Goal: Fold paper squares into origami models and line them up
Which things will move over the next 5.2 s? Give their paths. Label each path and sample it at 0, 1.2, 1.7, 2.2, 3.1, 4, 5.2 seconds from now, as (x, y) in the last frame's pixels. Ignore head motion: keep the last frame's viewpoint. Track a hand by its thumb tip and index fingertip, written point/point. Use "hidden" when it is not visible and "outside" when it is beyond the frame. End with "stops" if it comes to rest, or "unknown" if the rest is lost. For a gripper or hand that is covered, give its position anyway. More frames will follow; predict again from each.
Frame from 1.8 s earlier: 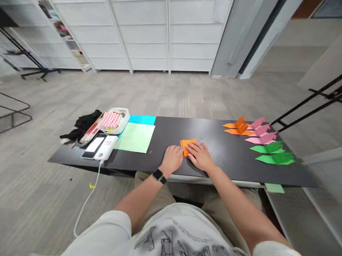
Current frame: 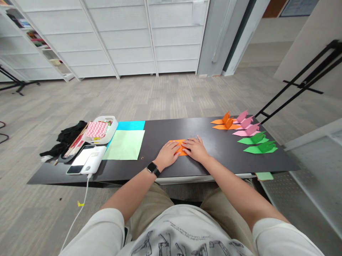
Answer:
orange origami paper: (181, 147) (181, 147) (181, 147) (178, 147) (174, 141) (170, 134) (177, 135)
left hand: (179, 152)/(182, 147) (178, 153)/(181, 148) (178, 153)/(181, 148) (181, 155)/(180, 145) (171, 145)/(169, 142) (180, 137)/(182, 128) (179, 142)/(179, 140)
right hand: (184, 149)/(180, 146) (184, 146)/(183, 145) (187, 155)/(183, 145) (181, 139)/(178, 137) (180, 142)/(181, 139) (195, 132)/(190, 121) (190, 135)/(188, 135)

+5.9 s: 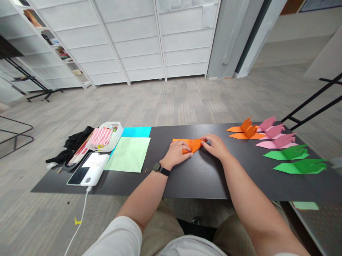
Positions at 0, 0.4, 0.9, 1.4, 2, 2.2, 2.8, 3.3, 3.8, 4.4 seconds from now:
right hand: (203, 142)/(199, 141) (202, 142)/(199, 142) (200, 142)/(197, 140) (200, 143)/(197, 140) (199, 143)/(196, 139) (193, 148)/(191, 137) (193, 149)/(197, 133) (198, 143)/(203, 133) (205, 138)/(205, 135) (201, 141)/(197, 139)

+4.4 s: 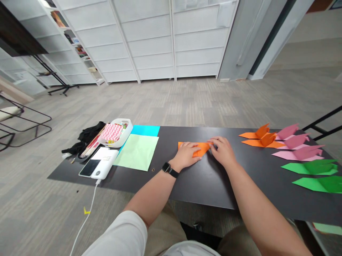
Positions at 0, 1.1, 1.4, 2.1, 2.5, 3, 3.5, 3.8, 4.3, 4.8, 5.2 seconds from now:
orange origami paper: (196, 148) (199, 147) (199, 145) (200, 145) (198, 146) (198, 146) (195, 148) (195, 148) (192, 138) (201, 141) (199, 140)
left hand: (201, 159)/(201, 151) (199, 154)/(198, 154) (198, 151)/(195, 151) (192, 146)/(194, 142) (191, 145)/(191, 143) (192, 144)/(190, 142) (184, 151)/(190, 150) (187, 150)/(190, 150) (181, 134)/(181, 130) (193, 141)/(193, 140) (184, 140)/(188, 135)
right hand: (211, 145)/(207, 143) (210, 147)/(208, 145) (210, 146)/(207, 145) (210, 147)/(207, 144) (205, 149)/(204, 145) (201, 150)/(202, 146) (199, 154)/(201, 146) (201, 152)/(202, 146) (215, 140)/(216, 132) (197, 155)/(196, 145) (210, 147)/(206, 145)

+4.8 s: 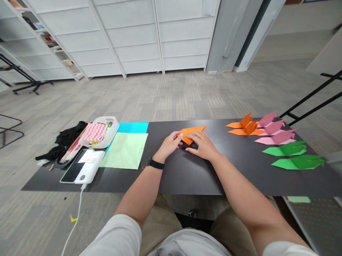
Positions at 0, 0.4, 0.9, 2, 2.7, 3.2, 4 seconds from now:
orange origami paper: (190, 134) (188, 133) (189, 137) (188, 140) stops
left hand: (182, 135)/(183, 134) (173, 135)/(177, 130) (182, 145)/(185, 141) (188, 151)/(188, 148) (187, 150)/(188, 146) stops
right hand: (187, 148)/(185, 138) (199, 139)/(195, 138) (200, 142)/(195, 140) (201, 141)/(199, 141) (199, 138)/(196, 135) stops

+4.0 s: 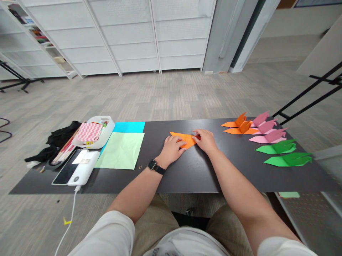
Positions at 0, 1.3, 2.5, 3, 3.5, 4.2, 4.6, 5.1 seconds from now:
orange origami paper: (185, 140) (185, 140) (185, 140) (185, 139) (188, 141) (187, 140) (188, 139) (190, 130)
left hand: (185, 149)/(186, 145) (185, 149)/(185, 144) (185, 149)/(185, 144) (185, 148)/(185, 144) (184, 147)/(188, 144) (182, 146)/(184, 142) (182, 146)/(183, 141) (179, 138)/(180, 138)
right hand: (194, 137)/(193, 133) (195, 137)/(203, 126) (204, 133)/(210, 125) (192, 139)/(191, 135) (195, 138)/(193, 137) (194, 139)/(193, 138) (194, 138)/(193, 138) (198, 131)/(198, 132)

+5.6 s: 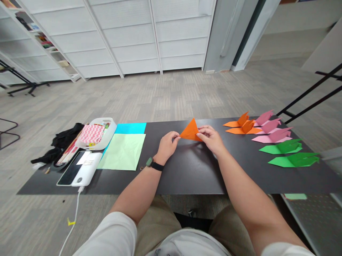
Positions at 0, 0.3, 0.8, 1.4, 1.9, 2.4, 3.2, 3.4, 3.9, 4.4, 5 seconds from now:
orange origami paper: (191, 132) (189, 131) (189, 132) (188, 126) (186, 125) (184, 135) (188, 153) stops
left hand: (178, 138)/(179, 139) (179, 135)/(178, 135) (179, 132)/(178, 133) (176, 131)/(174, 132) (174, 131)/(171, 130) (171, 129)/(170, 129) (183, 143)/(186, 137) (183, 145)/(187, 141) (184, 145)/(187, 143) (181, 149)/(184, 148) (178, 153)/(179, 151)
right hand: (196, 134)/(197, 134) (196, 134)/(195, 135) (196, 135)/(194, 135) (194, 138)/(191, 138) (193, 139)/(193, 138) (214, 122)/(210, 124) (189, 144)/(187, 141) stops

